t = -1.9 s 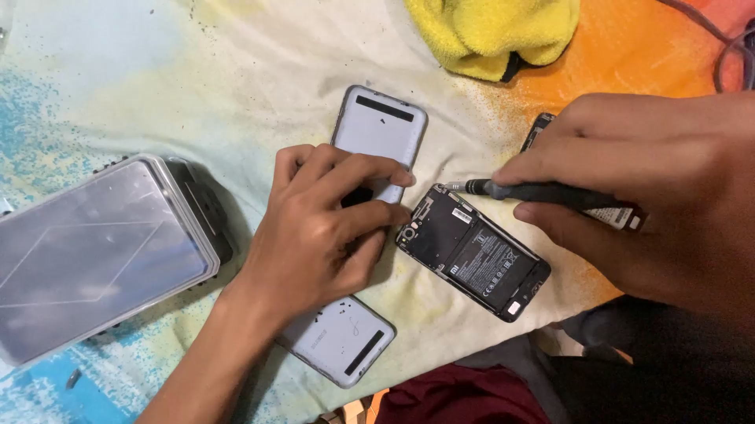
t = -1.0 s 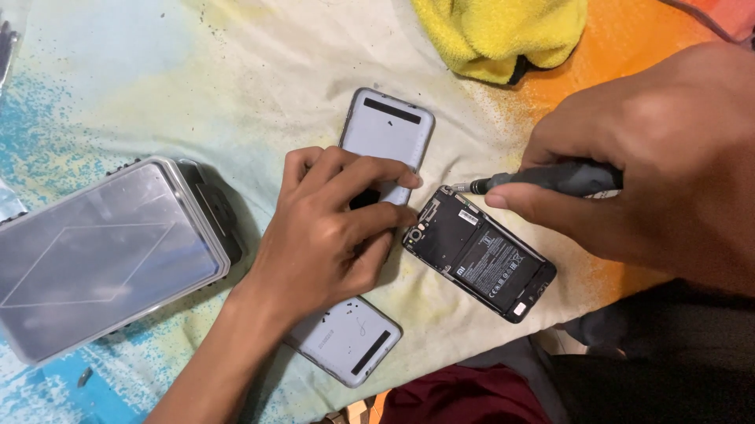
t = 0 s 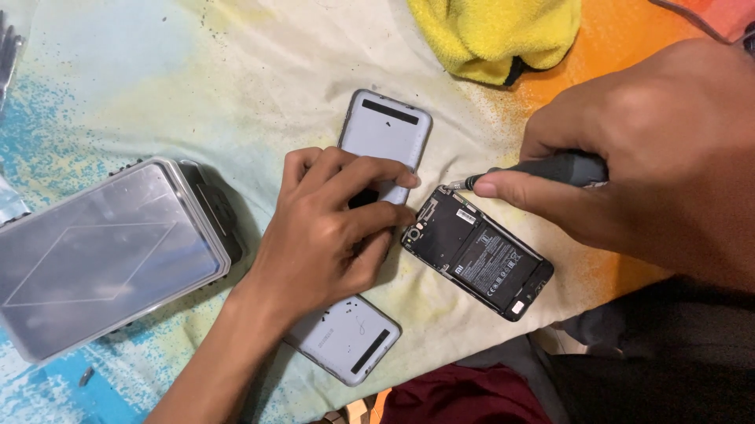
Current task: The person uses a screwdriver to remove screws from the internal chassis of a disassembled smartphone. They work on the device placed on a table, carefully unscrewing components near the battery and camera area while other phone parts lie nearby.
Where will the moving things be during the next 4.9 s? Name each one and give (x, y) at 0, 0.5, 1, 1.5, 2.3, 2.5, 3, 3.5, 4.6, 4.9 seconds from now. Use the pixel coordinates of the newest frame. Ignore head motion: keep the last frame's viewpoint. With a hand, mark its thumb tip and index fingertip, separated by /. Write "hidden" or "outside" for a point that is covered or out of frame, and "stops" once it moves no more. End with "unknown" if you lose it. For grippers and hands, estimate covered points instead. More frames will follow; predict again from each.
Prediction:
gray and black precision screwdriver: (538, 172) (532, 181) (537, 174) (530, 180) (531, 184) (533, 175) (527, 183) (527, 180) (528, 175) (524, 182)
right hand: (475, 186)/(558, 182) (503, 204)/(523, 176) (480, 189)/(555, 178) (505, 200)/(514, 175) (499, 205)/(516, 178) (473, 192)/(538, 172) (499, 204)/(518, 171) (506, 204)/(518, 169) (481, 200)/(543, 174) (501, 202)/(521, 178)

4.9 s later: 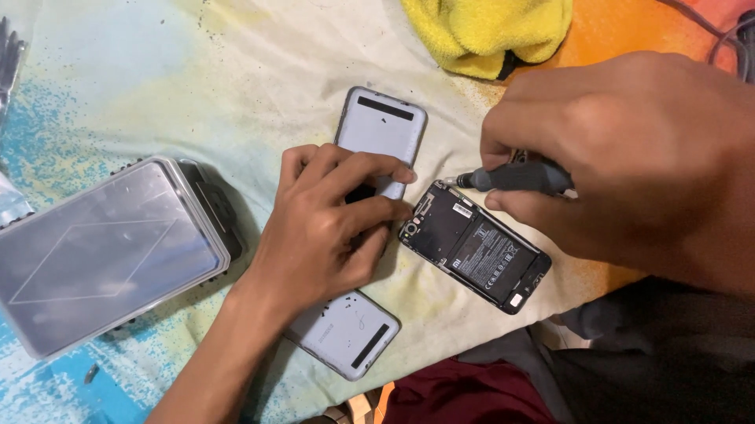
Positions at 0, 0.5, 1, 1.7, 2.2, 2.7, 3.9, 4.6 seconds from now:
right hand: (495, 197)/(514, 173) (504, 197)/(514, 162) (504, 199)/(529, 159) (490, 192)/(527, 160) (509, 193)/(531, 167) (499, 192)/(533, 163) (485, 196)/(538, 161) (498, 201)/(516, 147)

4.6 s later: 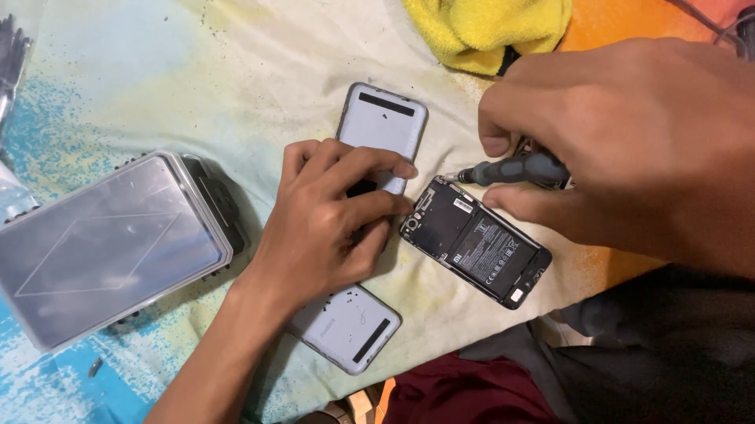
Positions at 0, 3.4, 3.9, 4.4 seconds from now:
gray and black precision screwdriver: (514, 170) hidden hidden (421, 320)
left hand: (386, 209)/(408, 215) (406, 219)/(414, 210) (394, 216)/(410, 212) (371, 203)/(400, 203)

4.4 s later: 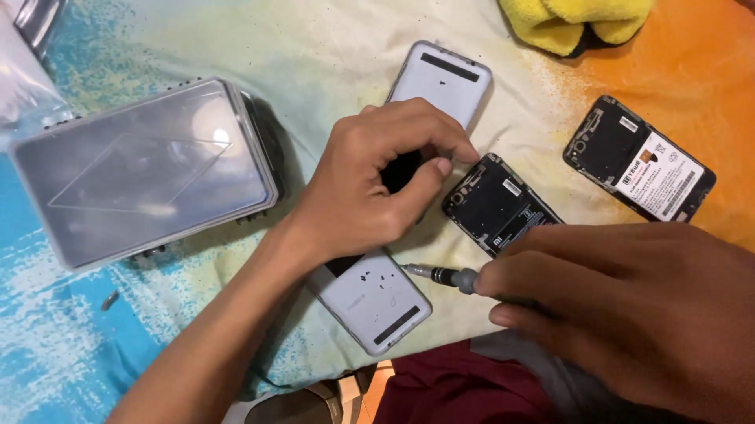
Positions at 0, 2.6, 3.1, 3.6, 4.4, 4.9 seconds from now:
gray and black precision screwdriver: (478, 284) hidden hidden (681, 198) (637, 208) (631, 209)
left hand: (441, 156)/(472, 160) (496, 221)/(492, 208) (495, 219)/(491, 207) (497, 220)/(491, 210) (451, 148)/(481, 133) (452, 146)/(478, 134)

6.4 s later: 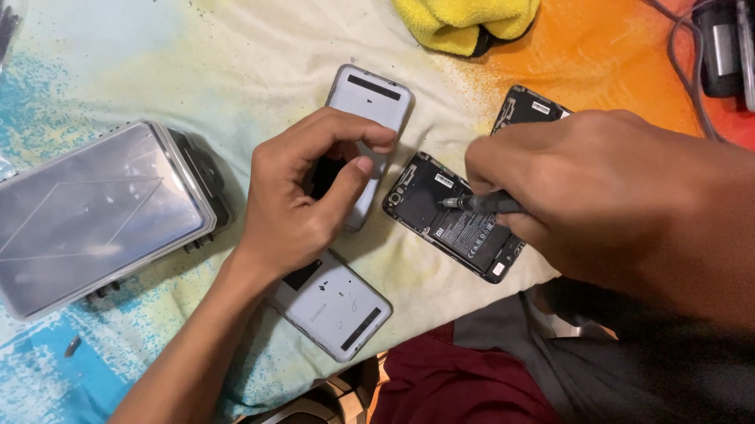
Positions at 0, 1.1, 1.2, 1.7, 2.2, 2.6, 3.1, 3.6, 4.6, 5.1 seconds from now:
gray and black precision screwdriver: (498, 201) (507, 187) (497, 197) (497, 201) (503, 193) (493, 196) (492, 192) (495, 203) (486, 193) (495, 197)
left hand: (366, 153)/(388, 138) (368, 154)/(389, 140) (365, 154)/(386, 140) (325, 132)/(352, 114) (342, 139)/(361, 120) (342, 139)/(362, 123) (342, 141)/(365, 121) (342, 142)/(365, 122) (335, 138)/(358, 118) (337, 139)/(360, 118)
right hand: (511, 225)/(497, 193) (463, 210)/(527, 183) (514, 228)/(492, 183) (504, 227)/(532, 198) (476, 214)/(556, 203) (470, 215)/(530, 195) (467, 212)/(531, 190) (483, 235)/(521, 186) (465, 212)/(534, 203) (490, 229)/(538, 192)

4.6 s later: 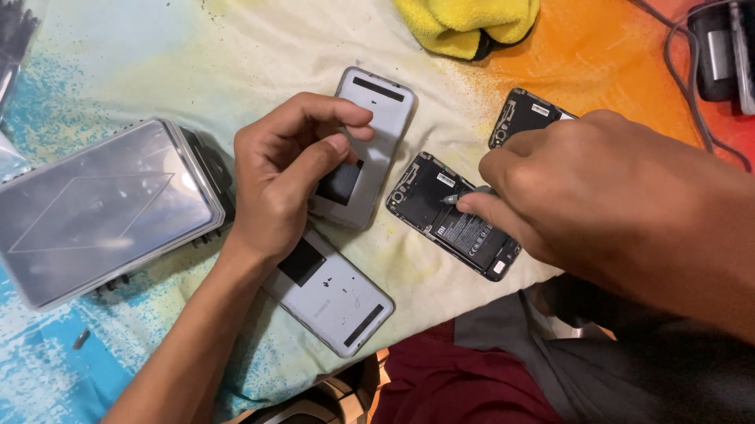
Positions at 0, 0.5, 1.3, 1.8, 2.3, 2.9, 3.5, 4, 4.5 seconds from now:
gray and black precision screwdriver: (486, 192) (495, 196) (495, 194) (495, 191) (493, 193) (491, 210) (421, 289) (434, 278) (554, 188)
left hand: (340, 137)/(362, 118) (342, 138)/(364, 118) (343, 140)/(365, 120) (343, 139)/(365, 120) (345, 139)/(367, 121) (345, 138)/(367, 119) (343, 137)/(363, 120) (348, 140)/(368, 120) (406, 216)/(417, 197)
right hand: (465, 211)/(532, 202) (490, 227)/(537, 192) (484, 218)/(553, 209) (477, 213)/(554, 214) (478, 215)/(542, 204) (488, 237)/(525, 197) (423, 320)/(444, 297) (443, 315)/(468, 279) (516, 220)/(529, 206)

